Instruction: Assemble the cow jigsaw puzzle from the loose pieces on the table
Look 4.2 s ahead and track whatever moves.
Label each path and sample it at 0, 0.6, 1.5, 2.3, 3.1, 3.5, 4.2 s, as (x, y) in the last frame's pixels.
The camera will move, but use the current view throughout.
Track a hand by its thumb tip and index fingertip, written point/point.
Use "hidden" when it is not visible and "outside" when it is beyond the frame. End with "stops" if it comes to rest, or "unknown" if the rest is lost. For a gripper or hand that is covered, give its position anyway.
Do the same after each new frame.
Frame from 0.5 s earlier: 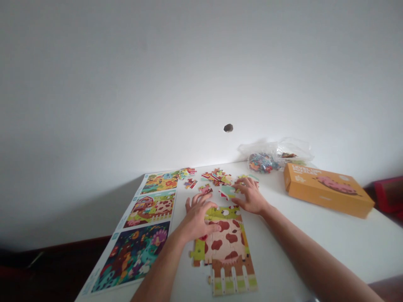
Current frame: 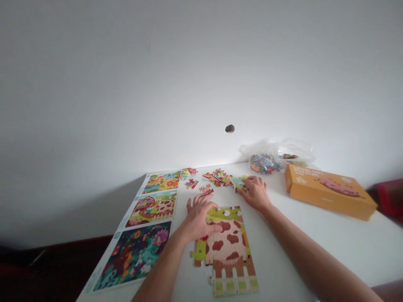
left hand: (218, 231)/(218, 211) (218, 231)/(218, 210) (218, 231)/(218, 211) (204, 203)/(208, 191) (207, 186)/(202, 172) (204, 181)/(197, 166) (208, 186)/(206, 176)
right hand: (239, 189)/(241, 180) (245, 185)/(250, 179) (245, 184)/(251, 179) (246, 184)/(250, 177) (216, 237)/(203, 219) (211, 229)/(203, 216) (212, 183)/(213, 175)

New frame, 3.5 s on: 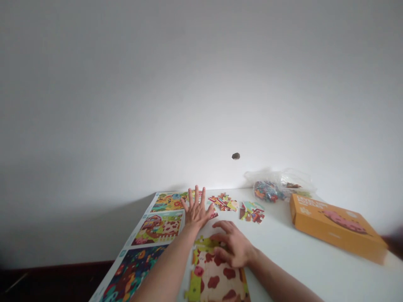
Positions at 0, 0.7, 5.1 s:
left hand: (211, 204)/(205, 189) (214, 211)/(213, 200) unknown
right hand: (216, 257)/(208, 241) (217, 208)/(219, 200) (226, 248)/(212, 241)

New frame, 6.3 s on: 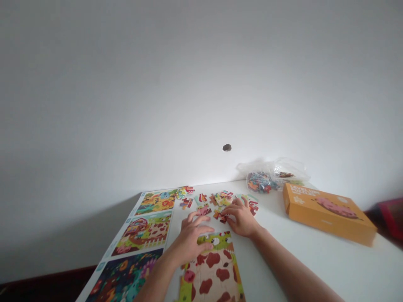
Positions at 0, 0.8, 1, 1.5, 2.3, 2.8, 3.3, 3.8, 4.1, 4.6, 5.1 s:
red and orange puzzle piece with white fence: (220, 216) (218, 215) (213, 220) (214, 223) (214, 219) (213, 216) (212, 216) (210, 215) (210, 215) (193, 206) (192, 205)
left hand: (210, 248)/(216, 232) (209, 231)/(210, 209) (208, 226)/(209, 208) (206, 226)/(212, 213) (210, 226)/(212, 213) (206, 221)/(208, 210) (203, 219)/(206, 210) (201, 216)/(203, 213) (202, 216)/(203, 213) (185, 208)/(186, 206) (184, 208)/(184, 206)
right hand: (229, 219)/(221, 216) (223, 223)/(223, 212) (218, 228)/(219, 216) (216, 232)/(214, 207) (220, 216)/(222, 218) (222, 215)/(220, 227) (222, 216)/(222, 221) (222, 219)/(221, 215) (222, 218)/(221, 216) (219, 253)/(212, 226) (220, 254)/(212, 229)

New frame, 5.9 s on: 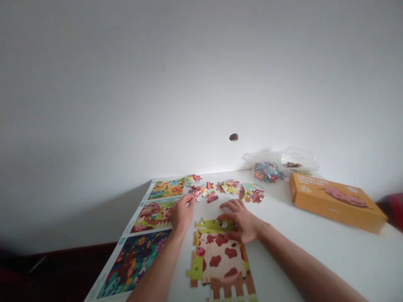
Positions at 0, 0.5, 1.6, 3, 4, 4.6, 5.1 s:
left hand: (193, 199)/(194, 197) (195, 210)/(209, 201) (208, 219)/(210, 220) (209, 223)/(211, 221) stops

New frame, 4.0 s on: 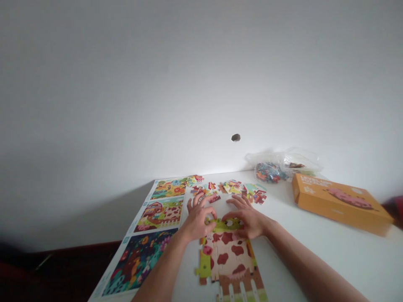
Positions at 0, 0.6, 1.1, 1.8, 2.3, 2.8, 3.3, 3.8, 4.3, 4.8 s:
dark red and pink puzzle piece: (215, 199) (215, 199) (215, 199) (215, 199) (215, 199) (215, 199) (215, 201) (220, 203) (222, 206) (223, 206)
left hand: (211, 224)/(215, 220) (211, 224)/(214, 220) (211, 224)/(215, 220) (211, 224)/(214, 221) (213, 220)/(216, 212) (210, 211)/(213, 198) (212, 208)/(211, 208) (213, 211)/(219, 204) (214, 216)/(223, 206) (214, 218)/(222, 212)
right hand: (235, 242)/(223, 221) (235, 242)/(223, 221) (235, 241)/(223, 221) (235, 242)/(223, 220) (235, 241)/(223, 220) (235, 242)/(223, 220) (232, 233)/(224, 222) (233, 212)/(231, 210) (240, 206)/(235, 194) (234, 213)/(230, 203)

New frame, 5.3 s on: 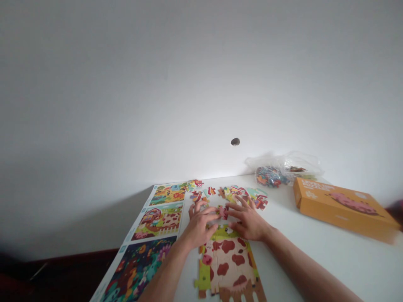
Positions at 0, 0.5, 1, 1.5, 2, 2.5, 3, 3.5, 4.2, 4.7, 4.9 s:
red and orange puzzle piece with white fence: hidden (202, 201) (204, 203) (211, 205) (222, 214) (211, 201) (193, 196) (200, 199) stops
dark red and pink puzzle piece: (223, 213) (223, 212) (228, 206) stops
left hand: (215, 224)/(222, 219) (199, 212)/(199, 197) (200, 212)/(201, 201) (206, 212)/(207, 199) (217, 218)/(220, 204) (208, 210)/(209, 197) (189, 205)/(187, 197) (207, 214)/(208, 209) (223, 244)/(226, 227) stops
right hand: (230, 226)/(223, 214) (229, 227)/(224, 216) (231, 219)/(229, 210) (232, 218)/(230, 202) (228, 223)/(225, 203) (228, 236)/(227, 197) (232, 236)/(229, 202) (244, 208)/(239, 200) (253, 203)/(248, 192) (251, 199)/(248, 189) (263, 196)/(259, 191)

